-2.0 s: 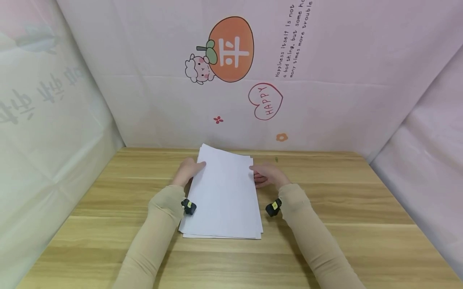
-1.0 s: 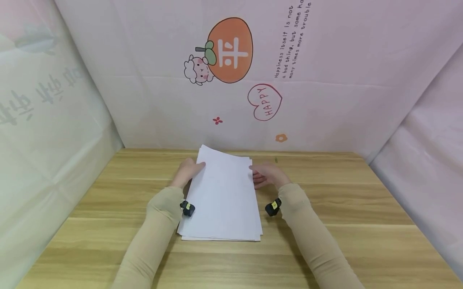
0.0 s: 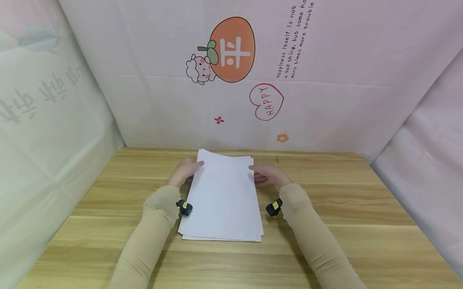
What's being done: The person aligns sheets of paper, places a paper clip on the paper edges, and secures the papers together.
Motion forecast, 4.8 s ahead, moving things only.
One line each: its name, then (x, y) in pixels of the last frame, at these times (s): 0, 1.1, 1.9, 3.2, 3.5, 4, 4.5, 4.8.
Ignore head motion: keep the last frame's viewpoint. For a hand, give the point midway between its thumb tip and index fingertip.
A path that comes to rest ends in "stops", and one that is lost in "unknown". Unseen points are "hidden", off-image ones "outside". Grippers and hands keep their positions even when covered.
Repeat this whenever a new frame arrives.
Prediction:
left hand: (203, 164) (203, 165) (204, 167) (206, 171) (207, 171) (208, 174) stops

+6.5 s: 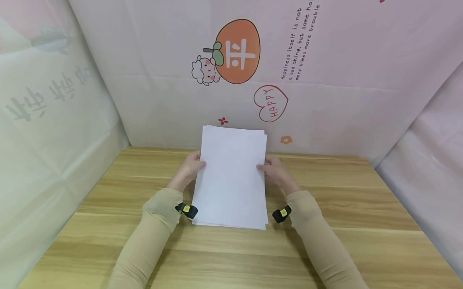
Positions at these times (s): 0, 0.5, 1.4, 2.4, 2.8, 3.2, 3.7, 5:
stack of white paper sheets: (231, 177) (234, 170) (235, 163) (236, 155) (237, 152) (238, 150) (238, 147) (237, 146)
left hand: (210, 157) (213, 152) (213, 147) (214, 140) stops
right hand: (263, 163) (265, 156) (268, 148) (270, 141) (271, 139) stops

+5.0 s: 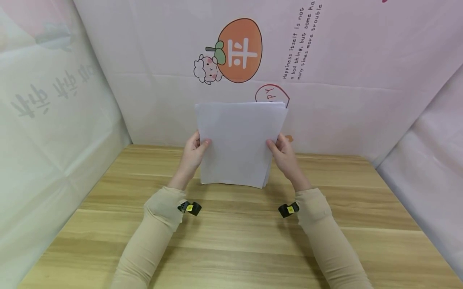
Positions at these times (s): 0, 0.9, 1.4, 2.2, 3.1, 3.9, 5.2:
left hand: (214, 135) (215, 140) (216, 146) (216, 154) stops
right hand: (272, 135) (268, 139) (267, 145) (264, 157) stops

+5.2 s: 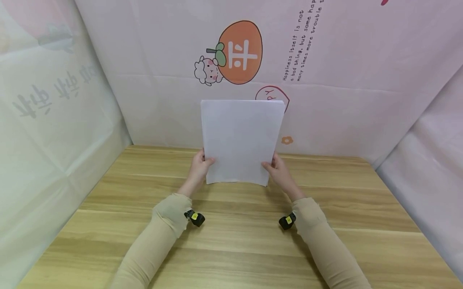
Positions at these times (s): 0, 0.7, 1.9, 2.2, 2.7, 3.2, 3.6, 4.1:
left hand: (219, 153) (220, 153) (219, 142) (216, 137) (216, 134) (217, 134) (216, 132) (214, 127)
right hand: (267, 157) (269, 155) (273, 145) (274, 141) (276, 138) (279, 137) (278, 137) (280, 128)

